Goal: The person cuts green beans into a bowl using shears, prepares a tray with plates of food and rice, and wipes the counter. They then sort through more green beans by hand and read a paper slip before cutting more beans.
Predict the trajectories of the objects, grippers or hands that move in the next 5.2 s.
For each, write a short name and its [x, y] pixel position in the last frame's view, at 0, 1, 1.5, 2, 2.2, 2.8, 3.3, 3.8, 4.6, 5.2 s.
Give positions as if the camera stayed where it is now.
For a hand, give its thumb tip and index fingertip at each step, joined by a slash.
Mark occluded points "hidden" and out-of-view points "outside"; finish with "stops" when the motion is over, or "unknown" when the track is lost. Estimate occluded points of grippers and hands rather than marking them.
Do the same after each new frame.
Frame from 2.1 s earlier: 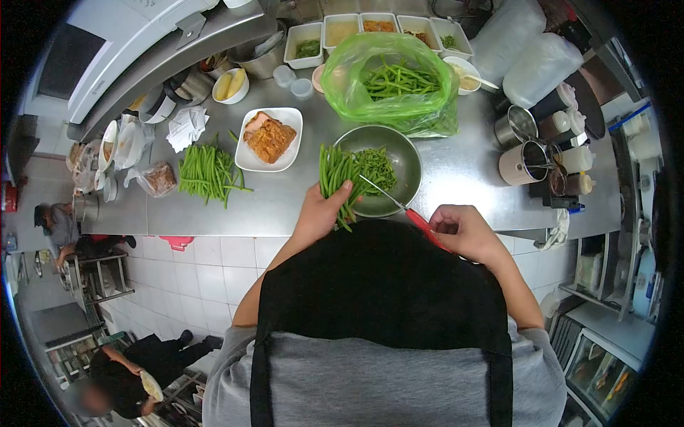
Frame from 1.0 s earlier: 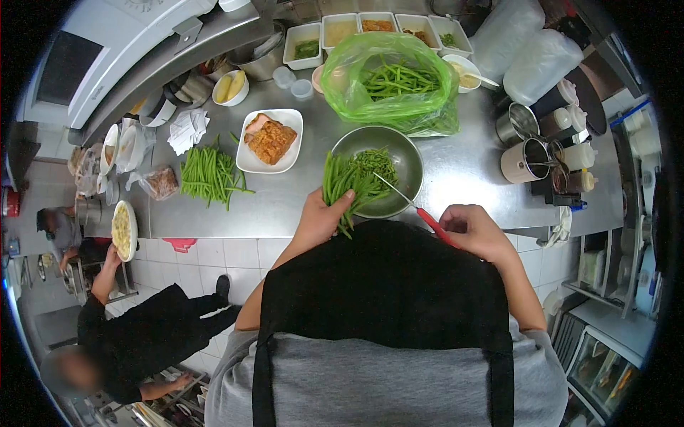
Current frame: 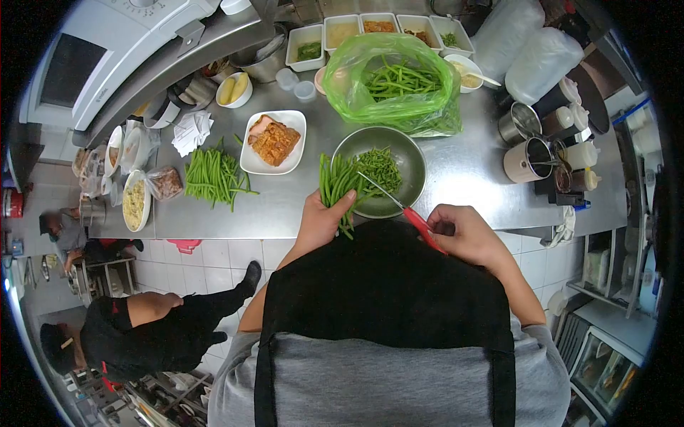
red-handled kitchen shears: [407, 211] [413, 209] [404, 211] [405, 209] [404, 209] [405, 209] [428, 199] [416, 207] [420, 212] [416, 214]
bunch of green beans: [340, 189] [341, 185] [340, 185] [344, 187] [346, 188] [353, 193] [356, 193] [361, 198] [359, 197] [349, 190]
left hand: [353, 193]/[352, 194] [350, 194]/[349, 189] [354, 193]/[352, 191] [358, 200]/[356, 191] [360, 201]/[357, 191] [367, 205]/[367, 201] [366, 207]/[365, 198] [368, 216]/[367, 208] [368, 210]/[368, 206] [360, 203]/[355, 188]
right hand: [432, 238]/[435, 232] [438, 236]/[436, 231] [428, 235]/[432, 233] [430, 235]/[433, 231] [429, 236]/[432, 232] [429, 232]/[426, 230] [445, 232]/[448, 224] [436, 230]/[438, 227] [444, 233]/[447, 226] [436, 237]/[442, 238]

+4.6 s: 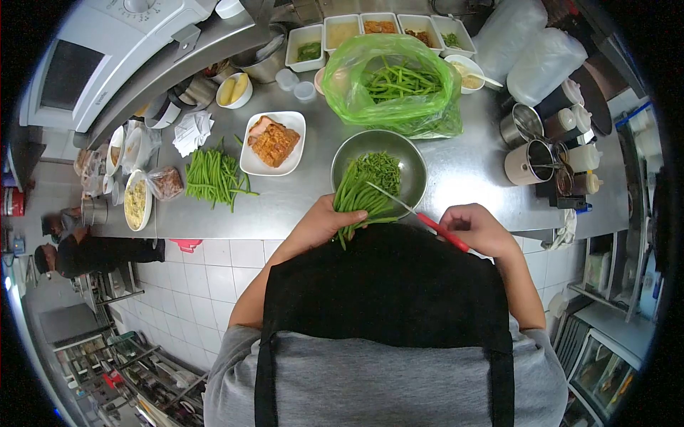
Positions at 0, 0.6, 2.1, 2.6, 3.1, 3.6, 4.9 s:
red-handled kitchen shears: [418, 216] [413, 217] [405, 219] [406, 221] [406, 221] [412, 213] [404, 217]
bunch of green beans: [357, 200] [347, 192] [343, 191] [338, 189] [339, 192] [342, 191] [345, 193]
left hand: [366, 214]/[366, 209] [358, 205]/[354, 190] [356, 194]/[360, 198] [351, 195]/[354, 193] [354, 196]/[355, 193] [354, 199]/[356, 196] [361, 206]/[360, 197]
right hand: [442, 237]/[445, 230] [434, 241]/[440, 242] [429, 244]/[434, 239] [431, 248]/[435, 242] [430, 248]/[434, 242] [433, 240]/[437, 236] [428, 246]/[435, 235]

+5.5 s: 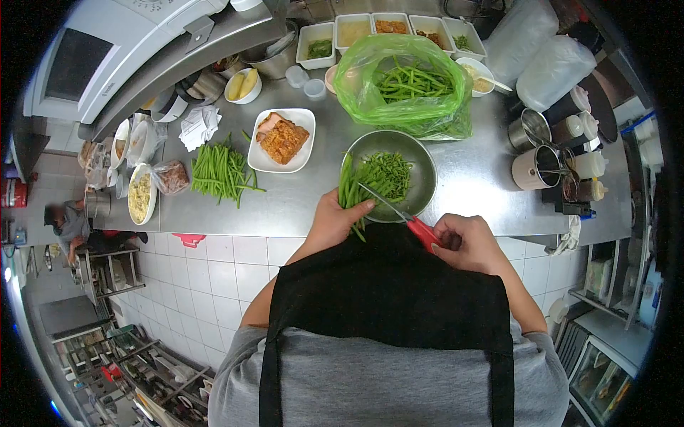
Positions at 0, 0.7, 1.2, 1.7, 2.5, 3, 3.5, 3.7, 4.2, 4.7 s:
red-handled kitchen shears: [410, 221] [408, 221] [406, 222] [405, 223] [406, 217] [418, 210] [417, 209] [418, 208] [438, 201] [422, 216]
bunch of green beans: [353, 192] [352, 190] [352, 188] [350, 186] [358, 185] [365, 190] [369, 192] [369, 193] [351, 190] [372, 209]
left hand: [371, 203]/[369, 193] [370, 201]/[367, 191] [367, 199]/[358, 183] [366, 197]/[356, 179] [367, 200]/[355, 181] [365, 204]/[359, 178] [365, 206]/[366, 180] [364, 208]/[366, 180] [361, 205]/[360, 188] [376, 225]/[378, 214]
right hand: [434, 250]/[441, 239] [433, 249]/[440, 239] [431, 249]/[440, 238] [430, 249]/[437, 240] [428, 246]/[433, 241] [438, 238]/[442, 236] [433, 238]/[438, 235] [437, 236]/[440, 234] [455, 238]/[462, 218] [451, 245]/[451, 235]

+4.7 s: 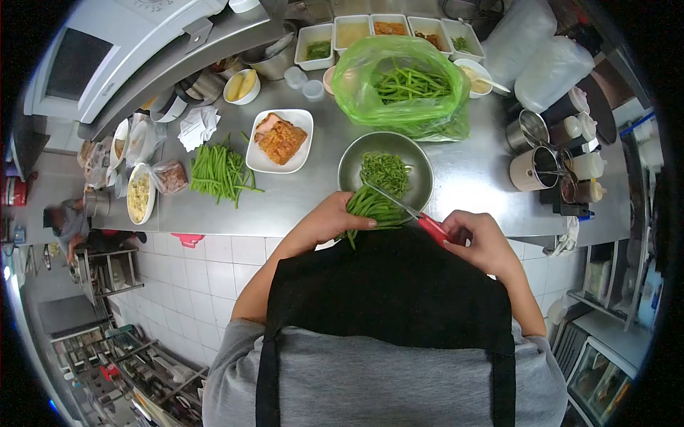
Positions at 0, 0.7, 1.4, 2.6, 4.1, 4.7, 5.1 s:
red-handled kitchen shears: [419, 217] [488, 197] [471, 192] stops
bunch of green beans: [370, 209] [286, 190] [200, 165] hidden hidden hidden hidden
oval plate of fried rice: [140, 193] [140, 193] [140, 193] [140, 193] [273, 278] [556, 318] [621, 269]
square white plate of roast pork: [280, 141] [280, 141] [280, 141] [280, 141] [427, 355] [524, 357] [567, 330]
left hand: [373, 225]/[376, 215] [285, 209]/[289, 187] [206, 163]/[184, 153] [199, 268]/[199, 264] [255, 317]/[256, 294] [528, 315]/[541, 287] [605, 271]/[606, 252]
right hand: [448, 246]/[448, 236] [498, 219]/[508, 215] [483, 209]/[490, 206] [299, 241]/[292, 227] [420, 380]/[436, 364] [507, 375]/[513, 370] [550, 349]/[554, 345]

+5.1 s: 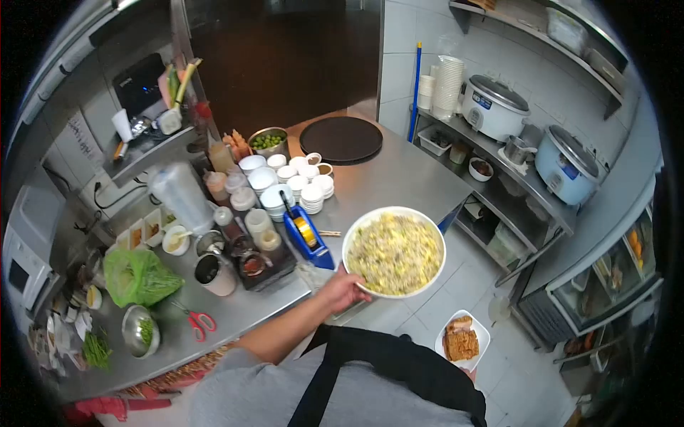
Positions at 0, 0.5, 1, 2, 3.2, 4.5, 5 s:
oval plate of fried rice: [393, 252] [361, 147] [323, 133] stops
square white plate of roast pork: [463, 339] [471, 217] [386, 139] [364, 136] stops
left hand: [363, 280]/[362, 259] [354, 162]/[345, 159] [327, 140]/[316, 144] [412, 373]/[412, 377] unknown
right hand: [458, 371]/[465, 362] [484, 234]/[482, 230] [396, 147]/[397, 143] [352, 123]/[344, 131] [139, 121]/[146, 109] unknown

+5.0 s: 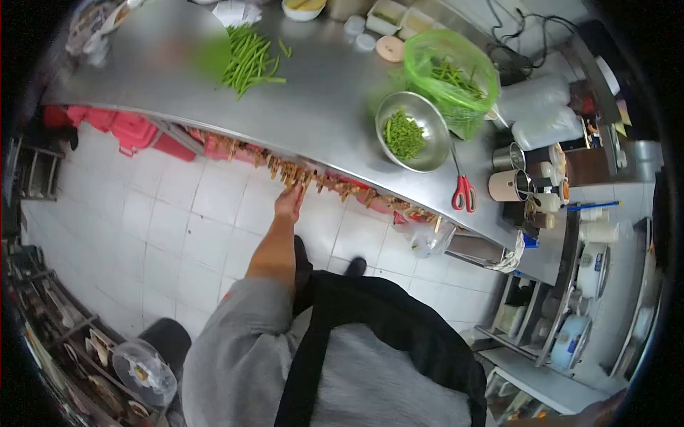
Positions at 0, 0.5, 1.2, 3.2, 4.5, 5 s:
wooden clothespin: hidden [290, 214] [528, 279] hidden hidden hidden
left hand: [297, 188]/[294, 186] [290, 223]/[286, 223] [523, 288]/[523, 270] [424, 366]/[412, 367] [358, 366]/[357, 367] [268, 272]/[261, 283]

